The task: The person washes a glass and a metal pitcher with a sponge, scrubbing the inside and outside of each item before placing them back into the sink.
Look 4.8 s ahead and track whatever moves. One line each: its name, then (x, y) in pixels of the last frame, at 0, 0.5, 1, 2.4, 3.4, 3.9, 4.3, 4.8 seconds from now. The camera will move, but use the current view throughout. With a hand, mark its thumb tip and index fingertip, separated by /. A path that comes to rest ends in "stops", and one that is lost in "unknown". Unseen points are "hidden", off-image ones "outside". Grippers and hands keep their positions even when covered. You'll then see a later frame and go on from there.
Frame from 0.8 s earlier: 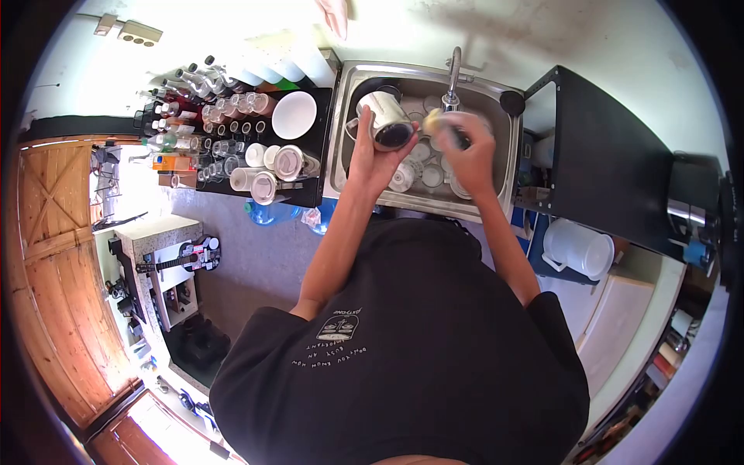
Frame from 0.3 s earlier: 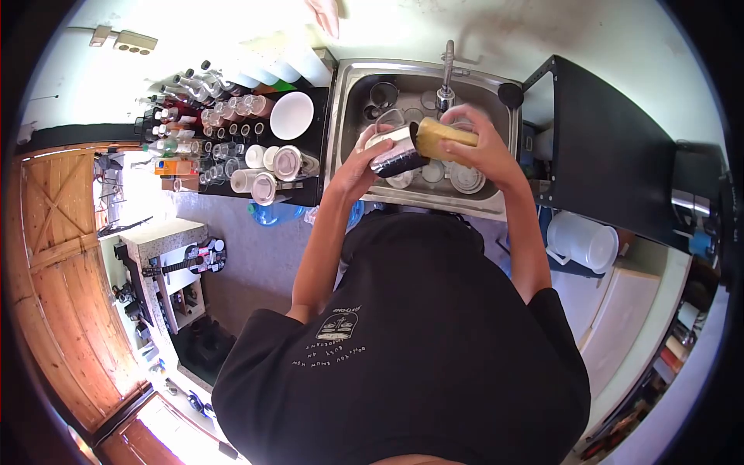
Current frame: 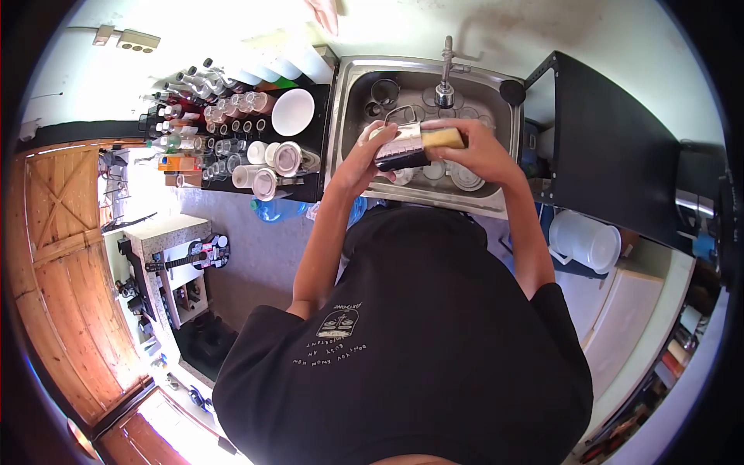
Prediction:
metal pitcher: (401, 148) (435, 144) (450, 147) (360, 126) (359, 124) (387, 132) (401, 129) (400, 134)
yellow sponge: (442, 141) (462, 160) (468, 165) (374, 152) (383, 143) (398, 162) (418, 151) (415, 165)
left hand: (391, 126)/(396, 130) (434, 133)/(429, 118) (441, 122)/(447, 115) (356, 115)/(360, 100) (356, 134)/(362, 97) (387, 121)/(391, 102) (397, 116)/(401, 104) (391, 111)/(402, 94)
right hand: (434, 153)/(424, 130) (458, 156)/(442, 153) (458, 157)/(445, 153) (375, 137)/(360, 136) (372, 135)/(364, 131) (391, 161)/(389, 154) (407, 147)/(400, 139) (411, 150)/(399, 148)

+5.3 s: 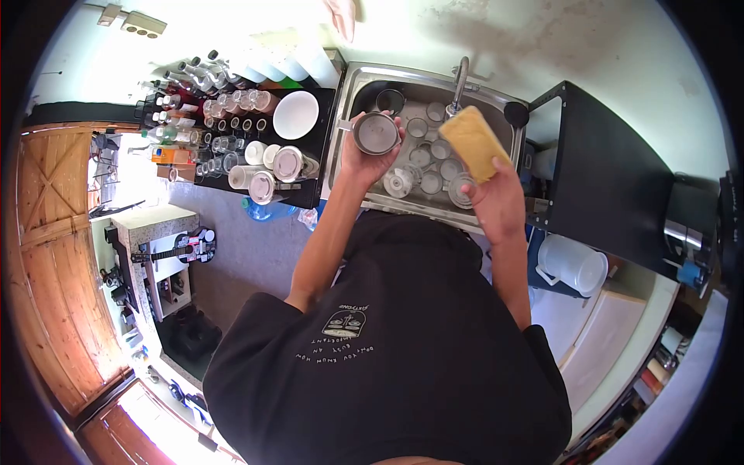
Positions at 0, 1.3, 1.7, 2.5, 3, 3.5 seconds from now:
metal pitcher: (377, 133) (389, 178) (386, 185) (385, 184) (367, 157) (389, 136)
yellow sponge: (474, 143) hidden hidden (412, 201) (478, 183) (452, 199)
left hand: (362, 114)/(385, 113) (379, 150)/(393, 149) (382, 165)/(390, 157) (380, 168)/(381, 158) (379, 158)/(364, 148) (400, 150)/(400, 130)
right hand: (497, 158)/(481, 137) (397, 208)/(401, 203) (393, 208)/(391, 202) (410, 193)/(394, 183) (488, 187)/(479, 180) (462, 201)/(456, 197)

